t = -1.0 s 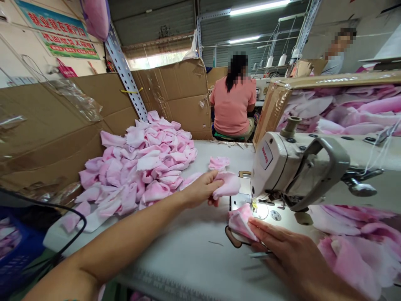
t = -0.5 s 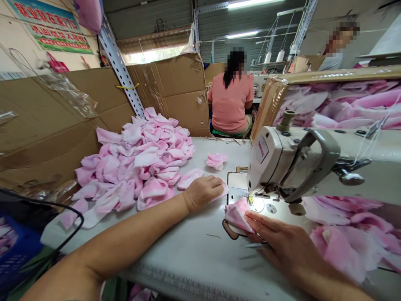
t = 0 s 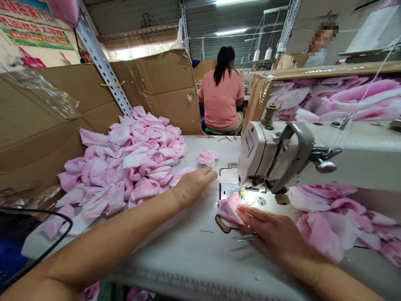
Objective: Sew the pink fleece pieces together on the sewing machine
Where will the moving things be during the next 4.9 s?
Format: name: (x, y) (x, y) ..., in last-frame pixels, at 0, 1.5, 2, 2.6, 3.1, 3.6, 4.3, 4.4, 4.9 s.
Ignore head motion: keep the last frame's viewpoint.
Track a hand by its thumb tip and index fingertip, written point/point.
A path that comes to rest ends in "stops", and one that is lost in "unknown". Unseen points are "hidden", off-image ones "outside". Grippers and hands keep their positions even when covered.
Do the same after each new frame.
left hand: (206, 181)/(216, 182) (231, 219)/(237, 211) (232, 218)/(237, 211) (235, 217)/(240, 209) (238, 216)/(240, 209) (238, 215)/(240, 210) (239, 214)/(243, 209) (242, 218)/(244, 213) (236, 215)/(239, 215)
right hand: (253, 229)/(236, 214) (249, 226)/(236, 215) (251, 228)/(236, 215) (253, 230)/(242, 221) (252, 228)/(243, 223) (255, 232)/(242, 222) (252, 229)/(244, 222) (251, 230)/(246, 226) (252, 227)/(243, 220)

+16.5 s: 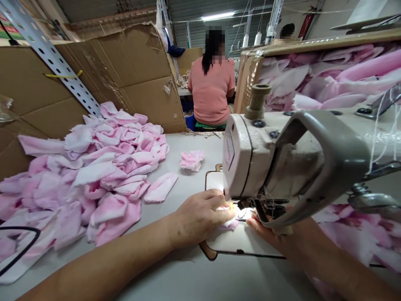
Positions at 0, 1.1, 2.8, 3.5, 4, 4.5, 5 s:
folded pink fleece piece: (229, 219) (229, 209) hidden (224, 196) (219, 208) stops
metal tweezers: (244, 217) hidden (234, 216) outside outside outside (270, 272)
small pink fleece ear piece: hidden hidden hidden outside (339, 231) (239, 273) (234, 265)
right hand: (259, 221)/(262, 230) (251, 214)/(250, 218) (239, 218)/(250, 223) outside outside/(351, 252) outside/(245, 289) outside/(263, 271)

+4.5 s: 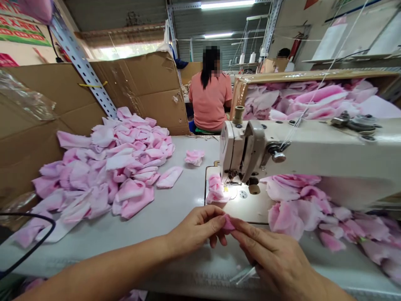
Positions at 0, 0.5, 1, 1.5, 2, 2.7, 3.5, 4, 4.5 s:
folded pink fleece piece: (216, 189) (216, 189) (216, 189) (216, 189) (216, 189) (218, 185) (218, 188) (217, 183) (220, 198)
metal tweezers: (247, 274) (248, 223) (242, 225) (237, 219) (230, 217) (227, 216) (214, 227) (214, 228) (218, 227)
small pink fleece ear piece: (227, 223) (225, 219) (227, 221) (223, 214) (222, 213) (217, 216) (206, 231) stops
left hand: (230, 218)/(230, 226) (228, 221)/(229, 223) (226, 223)/(229, 223) (225, 211)/(227, 220) (225, 209)/(223, 218) (216, 196)/(217, 196) (220, 195)/(222, 192) (218, 201)/(220, 203) (221, 194)/(218, 193)
right hand: (258, 250)/(231, 229) (253, 236)/(244, 225) (247, 231)/(241, 232) (244, 227)/(237, 219) (236, 223)/(232, 229) (232, 214)/(228, 223) (220, 223)/(221, 234) (220, 226)/(221, 235) (226, 226)/(227, 234)

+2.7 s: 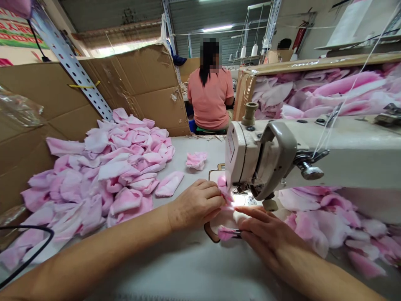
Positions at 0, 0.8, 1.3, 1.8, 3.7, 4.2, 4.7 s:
folded pink fleece piece: (224, 194) (224, 197) (224, 192) (228, 208) (222, 194) (219, 190) (219, 191)
metal tweezers: (237, 233) (222, 246) (223, 248) (228, 251) hidden (246, 203) (245, 205)
small pink fleece ear piece: (226, 233) (213, 253) (214, 256) (217, 259) hidden hidden hidden
left hand: (223, 208)/(224, 207) (228, 206)/(230, 203) (226, 214)/(228, 215) (228, 204)/(225, 203) (230, 209)/(230, 213) stops
right hand: (243, 232)/(239, 242) (229, 242)/(231, 255) (230, 246)/(231, 257) (237, 249)/(239, 261) unknown

